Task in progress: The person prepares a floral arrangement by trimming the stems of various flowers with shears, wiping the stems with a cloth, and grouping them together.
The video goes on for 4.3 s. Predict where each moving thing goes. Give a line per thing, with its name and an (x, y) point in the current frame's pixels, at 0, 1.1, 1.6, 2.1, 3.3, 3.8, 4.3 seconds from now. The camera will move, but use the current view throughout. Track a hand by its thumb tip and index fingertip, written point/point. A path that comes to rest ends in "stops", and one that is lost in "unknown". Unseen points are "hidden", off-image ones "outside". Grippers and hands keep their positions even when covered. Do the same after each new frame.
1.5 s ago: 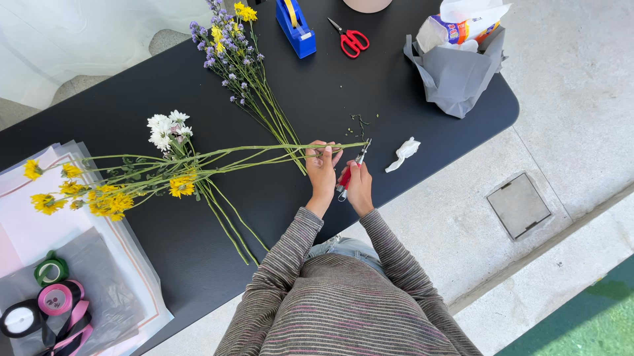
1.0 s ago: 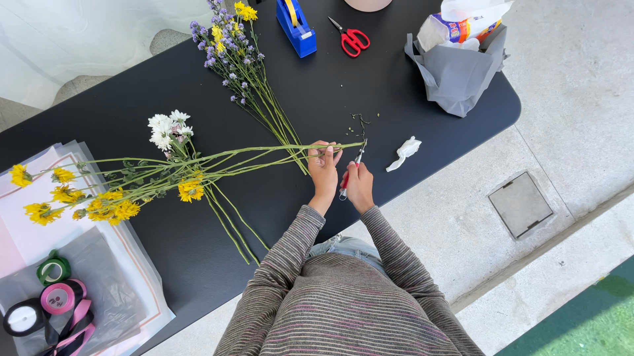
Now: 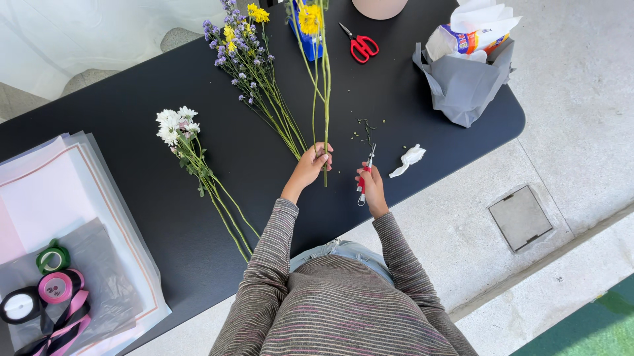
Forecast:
yellow chrysanthemum stem: (317, 54) (333, 58) (333, 57) (316, 59) (205, 156) (221, 165) (232, 157)
red-handled pruning shears: (366, 175) (360, 175) (357, 172) (340, 185) (344, 191) stops
left hand: (326, 155)/(331, 148) (318, 150)/(323, 148) (318, 147)/(318, 146) (310, 144)/(315, 148) (252, 231)/(262, 228) (254, 241)/(254, 232) (232, 259)/(238, 243)
right hand: (360, 169)/(361, 163) (354, 170)/(356, 162) (350, 168)/(352, 161) (335, 196)/(352, 175) (273, 229)/(269, 221) (262, 238)/(260, 232) (274, 230)/(272, 227)

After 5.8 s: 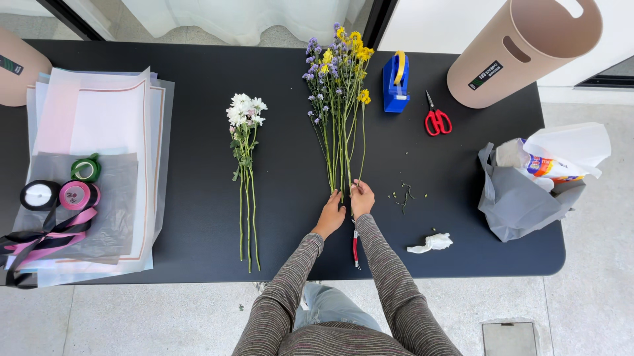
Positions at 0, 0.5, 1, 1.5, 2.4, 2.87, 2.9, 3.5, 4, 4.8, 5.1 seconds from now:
yellow chrysanthemum stem: (355, 111) (367, 115) stops
left hand: (345, 206)/(342, 191) (325, 204)/(325, 191) (183, 277)/(194, 267) outside/(0, 303) outside outside outside outside outside outside outside
right hand: (354, 185)/(354, 179) (346, 188)/(358, 177) (218, 258)/(215, 246) (70, 276)/(58, 267) outside outside outside outside outside outside outside

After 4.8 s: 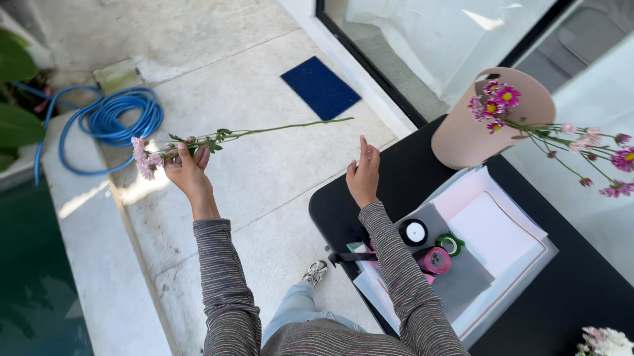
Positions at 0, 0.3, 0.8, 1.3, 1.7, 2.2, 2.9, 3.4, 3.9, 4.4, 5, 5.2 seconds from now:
pale pink chrysanthemum stem: (238, 134) (190, 236) (143, 304) outside outside outside outside outside outside outside outside outside
left hand: (178, 143)/(176, 150) (131, 261)/(136, 267) (163, 304)/(111, 314) (166, 336)/(166, 332) outside outside outside outside outside outside outside outside
right hand: (357, 163)/(363, 135) (289, 199)/(280, 179) (252, 231)/(251, 231) (263, 292)/(257, 271) (264, 320)/(264, 289) (244, 350)/(229, 320) outside/(226, 329) (260, 355)/(254, 321) outside outside outside outside

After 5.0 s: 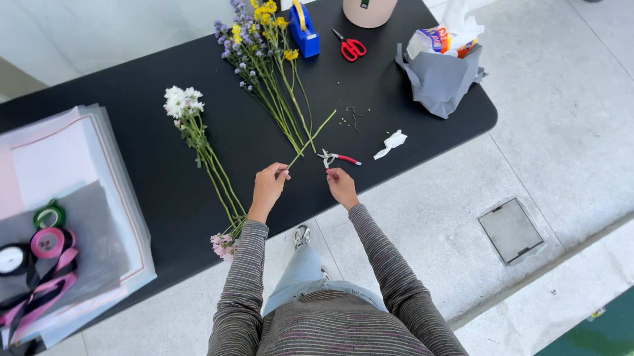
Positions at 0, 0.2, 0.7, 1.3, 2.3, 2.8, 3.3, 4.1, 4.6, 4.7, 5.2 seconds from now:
red-handled pruning shears: (334, 160) (334, 163) (335, 162) (349, 156) (364, 126) (362, 125) (364, 127) (354, 131) (343, 138) (343, 138) (328, 148)
pale pink chrysanthemum stem: (280, 175) (284, 153) (283, 140) (302, 126) (303, 142) (301, 143) (302, 143) (282, 100) (303, 81) (307, 76) (309, 82)
left hand: (285, 173)/(287, 168) (291, 149)/(293, 146) (289, 132)/(291, 132) (308, 118)/(313, 117) (313, 133)/(317, 129) (313, 135)/(318, 131) (315, 135)/(319, 132) (309, 100)/(311, 104) (312, 98)/(315, 101) (315, 96)/(320, 98) (314, 117)/(318, 111)
right hand: (328, 175)/(327, 170) (339, 172)/(345, 156) (328, 173)/(342, 157) (347, 149)/(347, 146) (364, 116)/(359, 113) (361, 116)/(357, 114) (361, 121)/(358, 119) (350, 130)/(351, 119) (334, 141)/(334, 134) (334, 139)/(334, 134) (322, 148)/(320, 144)

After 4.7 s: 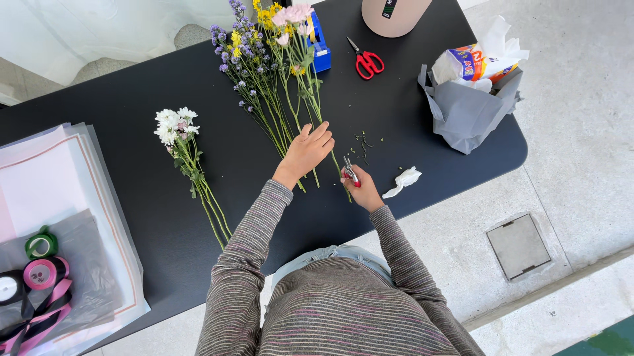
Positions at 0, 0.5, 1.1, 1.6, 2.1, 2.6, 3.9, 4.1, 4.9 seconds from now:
red-handled pruning shears: (352, 173) (335, 181) (270, 203) (270, 217) (270, 218) (276, 208) (276, 208) hidden hidden
pale pink chrysanthemum stem: (316, 107) (317, 111) (212, 174) (224, 195) (226, 198) (205, 179) stops
left hand: (323, 136)/(329, 142) (320, 157)/(325, 151) (224, 214)/(225, 212) (230, 225)/(231, 224) (230, 228)/(228, 227) (129, 251)/(123, 242) outside outside outside
right hand: (342, 178)/(342, 172) (328, 183)/(326, 179) (263, 212)/(273, 192) (261, 226)/(272, 206) (261, 226)/(270, 207) (217, 203)/(220, 178) outside outside outside

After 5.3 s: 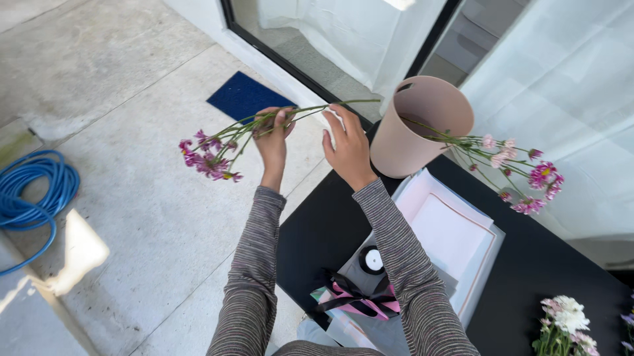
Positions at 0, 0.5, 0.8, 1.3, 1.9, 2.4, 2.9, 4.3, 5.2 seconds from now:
magenta chrysanthemum stem: (277, 116) (99, 299) outside outside outside outside outside (81, 334) outside
left hand: (283, 111)/(277, 108) (70, 318)/(73, 318) outside outside outside/(43, 355) outside outside (97, 329)/(92, 328) outside
right hand: (327, 127)/(322, 109) (200, 236)/(184, 211) (189, 303)/(174, 282) (145, 285)/(138, 289) (160, 289)/(155, 282) (170, 294)/(148, 270) (159, 298)/(140, 269) (239, 274)/(228, 278) outside

